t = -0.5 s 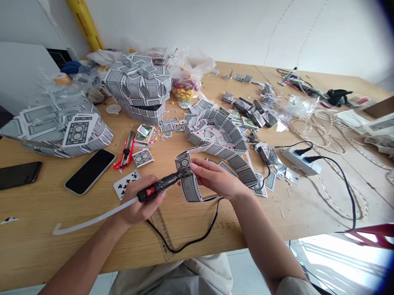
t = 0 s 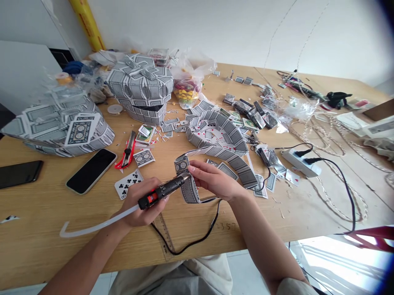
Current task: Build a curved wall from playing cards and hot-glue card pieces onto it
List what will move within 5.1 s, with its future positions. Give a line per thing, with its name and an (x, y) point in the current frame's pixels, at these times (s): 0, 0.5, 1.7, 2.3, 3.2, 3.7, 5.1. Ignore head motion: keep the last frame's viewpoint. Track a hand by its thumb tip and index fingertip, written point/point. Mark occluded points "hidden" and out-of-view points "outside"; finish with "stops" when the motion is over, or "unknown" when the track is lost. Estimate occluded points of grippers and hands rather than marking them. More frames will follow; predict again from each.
black hot glue gun: (161, 192) (160, 194) (153, 188) stops
curved wall of playing cards: (217, 167) (217, 168) (222, 192) stops
left hand: (165, 194)/(164, 198) (165, 195)/(162, 200) (156, 199)/(153, 209) (159, 201)/(153, 210) (159, 200)/(149, 211) (161, 199)/(150, 210) (160, 202)/(162, 205)
right hand: (187, 167)/(180, 169) (187, 168)/(180, 171) (203, 212)/(187, 200) (201, 210)/(187, 200) (201, 208)/(187, 198) (202, 208)/(187, 198) (206, 209)/(191, 197)

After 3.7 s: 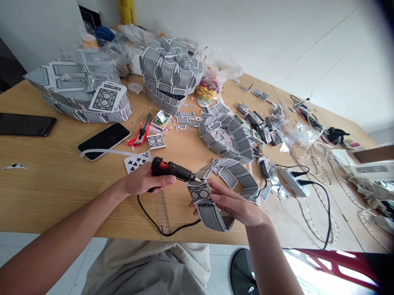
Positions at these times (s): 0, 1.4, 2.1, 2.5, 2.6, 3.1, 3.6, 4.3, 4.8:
black hot glue gun: (171, 170) (168, 170) (171, 172) (170, 172) (169, 172) (168, 171) (155, 148) (146, 143) (141, 174)
curved wall of playing cards: (224, 188) (224, 188) (224, 187) (224, 187) (224, 187) (224, 186) (220, 166) (223, 168) (223, 168)
left hand: (178, 179)/(161, 188) (175, 182)/(171, 187) (177, 183)/(166, 188) (176, 184)/(166, 189) (176, 183)/(169, 189) (172, 182)/(161, 187) (162, 156)/(159, 167) (152, 152)/(155, 154) (151, 183)/(151, 178)
right hand: (212, 197)/(196, 186) (214, 199)/(198, 187) (212, 199)/(197, 187) (212, 198)/(197, 188) (211, 198)/(196, 189) (210, 196)/(196, 184) (189, 161)/(185, 163) (204, 173)/(200, 174) (185, 200)/(183, 204)

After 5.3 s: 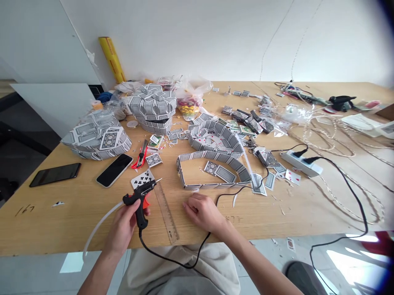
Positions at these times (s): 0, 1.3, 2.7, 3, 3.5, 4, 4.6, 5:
black hot glue gun: (139, 195) (103, 207) (115, 190) (135, 191) (138, 199) stops
clear plastic ruler: (166, 211) (158, 202) (171, 194) (172, 195) (176, 192) (176, 191) (176, 193) (178, 194)
smartphone with light-colored case: (114, 170) (114, 170) (114, 170) (114, 170) (114, 170) (114, 166) (112, 163) (112, 162)
left hand: (142, 199)/(147, 197) (105, 208)/(114, 212) (120, 202)/(115, 216) (135, 207)/(133, 215) (134, 207)/(120, 221) (117, 175)/(108, 168) (112, 171)/(112, 166) (115, 220)/(104, 221)
right hand: (185, 203)/(195, 213) (166, 230)/(167, 231) (188, 210)/(178, 211) (186, 210)/(178, 211) (189, 207)/(181, 208) (188, 205)/(181, 207) (188, 207)/(181, 207) (195, 220)/(188, 221)

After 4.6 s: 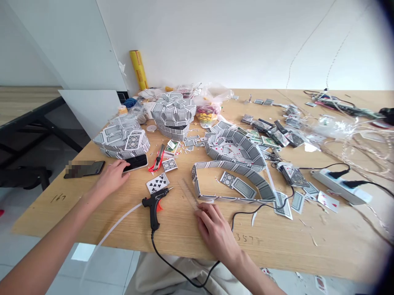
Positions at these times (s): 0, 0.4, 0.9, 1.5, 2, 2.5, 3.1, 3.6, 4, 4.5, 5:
black hot glue gun: (153, 201) (153, 201) (158, 196) (163, 190) stops
clear plastic ruler: (193, 202) (198, 205) (199, 204) (199, 204) (199, 204) (199, 204) (199, 204) (199, 204) (194, 202) (200, 218) (197, 222)
playing card with dark patterned back: (133, 141) (133, 141) (133, 141) (133, 141) (134, 141) (130, 140) (183, 199) (195, 216) (215, 229) (226, 224) (217, 224)
left hand: (131, 172)/(131, 167) (130, 219)/(120, 219) unknown
right hand: (202, 218)/(194, 217) (209, 233)/(202, 233) (249, 237)/(235, 232) (250, 224)/(244, 227) (229, 228)/(221, 231) (227, 233)/(219, 237) (215, 218)/(211, 212) (215, 216)/(208, 207) (223, 227)/(222, 212) (233, 221)/(228, 212) (216, 224)/(211, 218)

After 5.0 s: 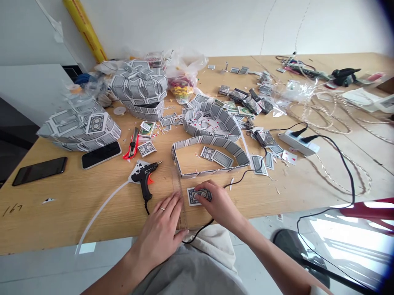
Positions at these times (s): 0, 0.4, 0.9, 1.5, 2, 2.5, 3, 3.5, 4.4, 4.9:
clear plastic ruler: (179, 199) (173, 198) (176, 195) (177, 192) (173, 191) stops
playing card with dark patterned back: (199, 196) (191, 198) (189, 199) (188, 199) (188, 199) (188, 198) (188, 198) (190, 198) (176, 199) (179, 200)
left hand: (185, 227)/(187, 199) (176, 227)/(180, 199) (181, 225)/(183, 200) (180, 226)/(182, 202) (181, 224)/(182, 201) (182, 224)/(183, 202) (183, 224)/(182, 202) (181, 222)/(182, 202) (180, 220)/(184, 206) (180, 219)/(183, 202)
right hand: (199, 196)/(194, 192) (190, 199)/(186, 194) (188, 199)/(183, 191) (187, 198)/(183, 191) (187, 198)/(183, 191) (187, 198)/(183, 192) (187, 198)/(183, 191) (189, 197)/(187, 184) (190, 186)/(182, 193) (192, 180)/(185, 191)

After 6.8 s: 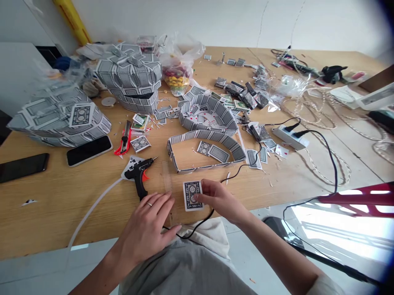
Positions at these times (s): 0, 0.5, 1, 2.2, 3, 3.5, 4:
playing card with dark patterned back: (193, 196) (182, 217) (179, 214) (181, 200) (179, 197) (177, 199) (174, 190)
left hand: (177, 222)/(176, 199) (169, 203)/(169, 196) (170, 201)/(172, 201) (174, 200)/(180, 194) (171, 191)/(169, 183) (171, 191)/(169, 189) (179, 198)/(177, 185)
right hand: (191, 196)/(192, 194) (182, 223)/(184, 208) (182, 204)/(181, 197) (187, 196)/(180, 190) (185, 188)/(185, 194) (188, 186)/(182, 187) (185, 186)/(184, 183)

